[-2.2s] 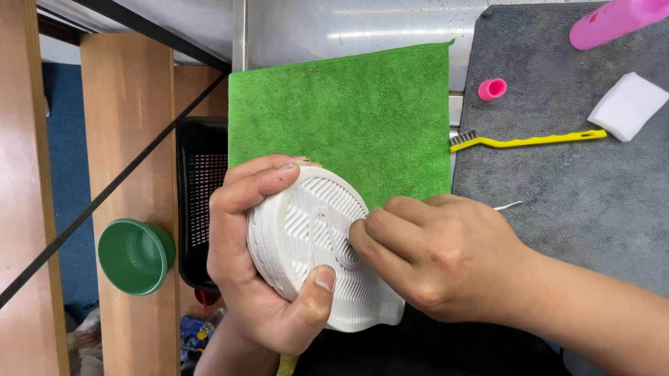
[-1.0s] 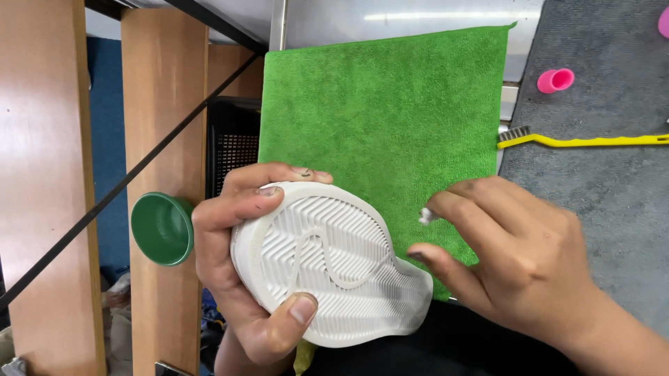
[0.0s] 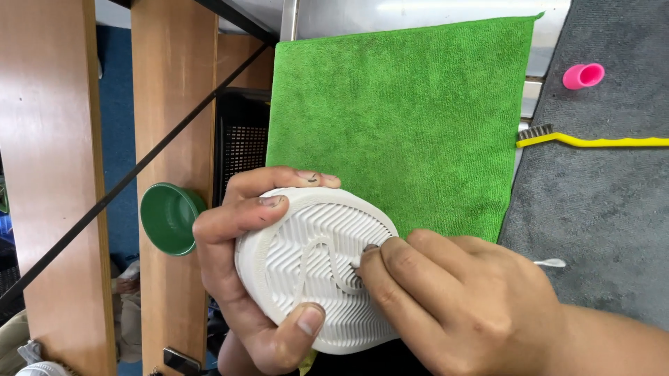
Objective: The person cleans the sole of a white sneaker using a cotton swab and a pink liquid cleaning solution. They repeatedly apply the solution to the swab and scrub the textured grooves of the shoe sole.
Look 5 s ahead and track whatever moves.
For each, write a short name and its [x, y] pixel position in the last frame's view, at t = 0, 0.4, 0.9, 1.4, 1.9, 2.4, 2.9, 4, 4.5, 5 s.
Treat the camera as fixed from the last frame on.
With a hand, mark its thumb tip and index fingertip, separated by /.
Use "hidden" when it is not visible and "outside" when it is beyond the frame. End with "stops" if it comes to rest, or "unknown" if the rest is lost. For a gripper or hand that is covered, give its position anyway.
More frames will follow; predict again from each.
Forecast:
white sneaker with black stripes: [319, 269] [334, 273] [327, 279] [335, 279] [332, 278] [334, 276] [334, 275] [283, 280] [329, 258] [339, 267]
small white cotton swab: [381, 263] [365, 282] [375, 290] [376, 288] [376, 287] [391, 278] [406, 268] hidden [363, 249] [393, 231]
left hand: [311, 307]/[276, 212] [337, 312]/[312, 210] [321, 314]/[298, 211] [333, 314]/[307, 211] [325, 308]/[310, 202] [332, 302]/[312, 196] [304, 298]/[287, 192] [231, 289]/[236, 191] [306, 263]/[313, 150] [326, 255]/[326, 154]
right hand: [382, 281]/[368, 257] [397, 293]/[384, 273] [409, 311]/[392, 283] [389, 310]/[376, 276] [414, 320]/[393, 281] [388, 295]/[385, 270] [432, 287]/[425, 268] [409, 289]/[372, 252] [395, 268]/[380, 244] [392, 265]/[394, 256]

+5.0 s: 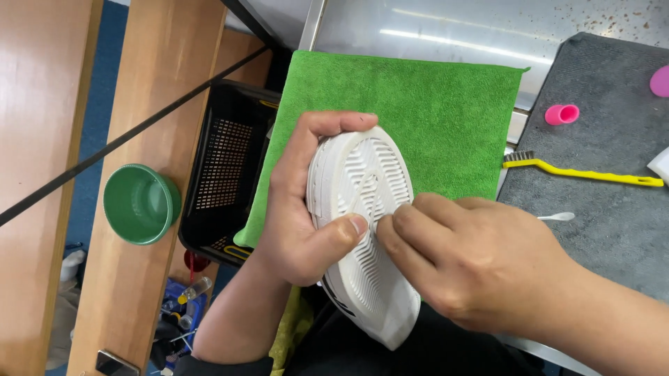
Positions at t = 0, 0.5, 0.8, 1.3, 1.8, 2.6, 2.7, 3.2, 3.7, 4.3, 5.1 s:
white sneaker with black stripes: [366, 232] [357, 229] [368, 219] [378, 212] [383, 210] [380, 209] [381, 207] [381, 204] [397, 208] [392, 198] [397, 202]
small white cotton swab: [406, 213] [432, 201] [423, 199] [414, 190] [433, 188] [418, 190] [412, 188] [420, 185] [431, 191] [434, 189] [417, 187]
left hand: [359, 217]/[364, 129] [342, 221]/[345, 126] [357, 208]/[355, 122] [370, 206]/[368, 120] [376, 195]/[375, 114] [380, 194]/[381, 116] [381, 192]/[382, 114] [380, 192]/[381, 115] [405, 195]/[406, 117] [387, 187]/[385, 107] [396, 186]/[392, 111]
right hand: [400, 246]/[401, 240] [443, 204]/[443, 200] [433, 199]/[434, 202] [451, 187]/[440, 202] [443, 190]/[444, 189] [436, 189]/[433, 194] [431, 191]/[427, 195] [449, 186]/[442, 198] [463, 202]/[459, 215] [446, 189]/[447, 194] [440, 195]/[438, 203]

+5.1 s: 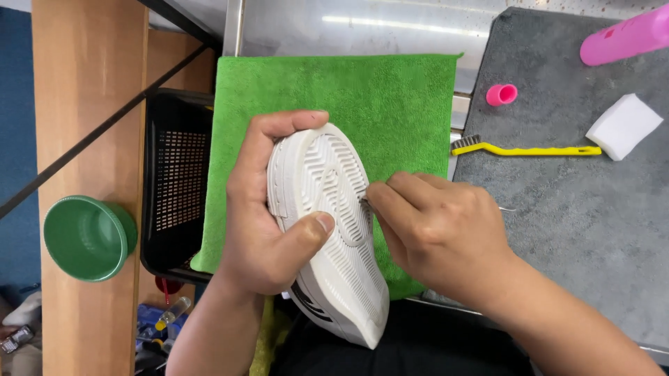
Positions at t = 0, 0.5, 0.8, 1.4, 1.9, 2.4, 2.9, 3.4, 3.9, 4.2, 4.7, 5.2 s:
white sneaker with black stripes: [330, 230] [332, 235] [330, 237] [333, 238] [335, 233] [316, 234] [310, 238] [310, 234] [309, 232] [299, 235] [277, 240] [295, 212]
small white cotton swab: [364, 195] [374, 198] [372, 194] [382, 201] [371, 200] [402, 199] [393, 211] [390, 208] [391, 208] [402, 205] [419, 201] [435, 197]
left hand: [324, 215]/[313, 127] [329, 229]/[321, 130] [329, 228]/[318, 136] [334, 234]/[326, 137] [337, 231]/[333, 133] [297, 240]/[296, 141] [297, 244]/[291, 142] [299, 237]/[291, 138] [297, 235]/[288, 132] [279, 238]/[269, 139] [204, 236]/[203, 140] [278, 159]/[291, 74]
right hand: [388, 200]/[386, 210] [389, 199]/[399, 211] [389, 198]/[398, 211] [392, 205]/[397, 209] [385, 201]/[387, 210] [408, 196]/[405, 203] [391, 218]/[396, 211] [393, 214]/[393, 208] [407, 211]/[394, 202] [411, 214]/[401, 206] [439, 205]/[434, 206] [448, 198]/[435, 191]

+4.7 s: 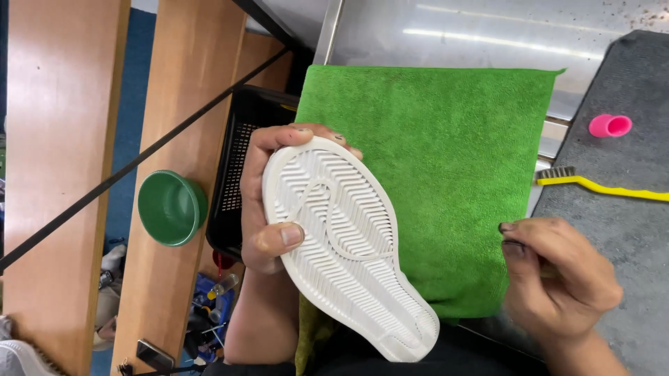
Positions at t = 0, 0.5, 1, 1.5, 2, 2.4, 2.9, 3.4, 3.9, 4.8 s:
white sneaker with black stripes: [343, 242] [359, 219] [371, 212] [367, 199] stops
small white cotton swab: [494, 228] [511, 227] [550, 239] [588, 256] [566, 281] [566, 276] [575, 275] [624, 276] outside outside
left hand: [297, 232]/[305, 145] [364, 170]/[387, 90] [457, 136]/[468, 64] [567, 248]/[561, 247] [563, 287]/[549, 282] [538, 267]/[534, 256] [564, 275]/[564, 266] [606, 311]/[632, 306] outside [663, 336]/outside
right hand: [515, 237]/[509, 236] [527, 231]/[512, 221] [560, 248]/[567, 220] [588, 262]/[616, 234] [575, 287]/[580, 262] [631, 317]/[633, 292] [569, 300]/[576, 263] [601, 313]/[596, 283] [623, 326]/[639, 315] [632, 322]/[648, 300]

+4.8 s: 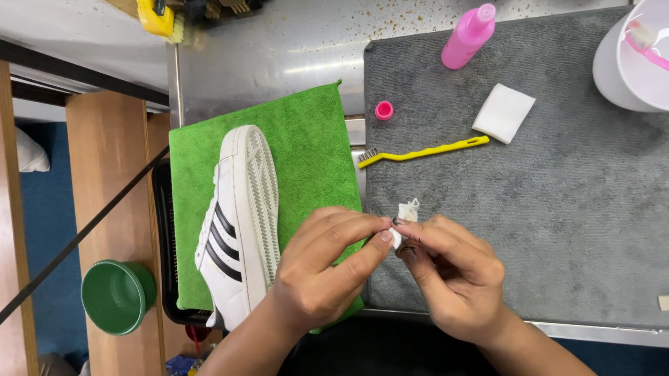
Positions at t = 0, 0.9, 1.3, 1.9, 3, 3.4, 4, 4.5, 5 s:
small white cotton swab: [401, 223] [456, 169] [504, 124] [521, 105] [507, 115] [508, 114] [503, 119] [485, 132] [390, 184]
pink bottle of cleaning solution: [467, 38] [467, 38] [467, 38] [472, 58] [464, 99] [467, 98] [448, 39] [449, 52] [449, 52]
left hand: [375, 249]/[391, 235] [429, 203]/[455, 192] [463, 150]/[492, 127] [478, 77]/[484, 39] [453, 96]/[467, 76] [452, 96]/[466, 78] [460, 60]/[460, 29] [334, 98]/[310, 33] [209, 172]/[210, 123]
right hand: [404, 249]/[399, 228] [459, 184]/[458, 195] [508, 122]/[493, 116] [524, 107]/[519, 107] [513, 114]/[507, 111] [513, 115]/[508, 114] [513, 116]/[503, 115] [493, 130]/[479, 127] [349, 201]/[335, 184]

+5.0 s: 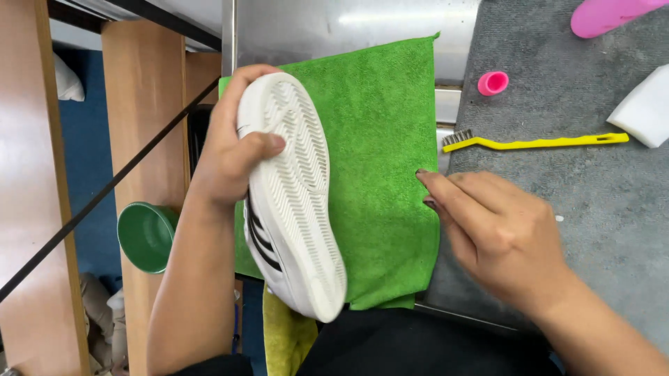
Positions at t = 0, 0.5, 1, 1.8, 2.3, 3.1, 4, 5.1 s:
white sneaker with black stripes: [293, 196] [254, 292] [275, 264] [269, 247] [272, 234] [277, 264] [284, 252] [290, 255]
small white cotton swab: [493, 185] [346, 245] [341, 231] [422, 197] hidden hidden hidden [341, 208]
left hand: [277, 143]/[278, 80] [217, 336]/[181, 222] [257, 299]/[216, 187] [249, 270]/[203, 169] [247, 255]/[199, 153] [264, 307]/[210, 191] [279, 290]/[226, 178] [287, 291]/[235, 176]
right hand: [436, 197]/[422, 175] [360, 260]/[350, 239] [356, 235]/[353, 228] [438, 196]/[432, 196] [326, 299]/[328, 311] [350, 237]/[353, 244] [364, 227]/[363, 229] [359, 219]/[361, 221]

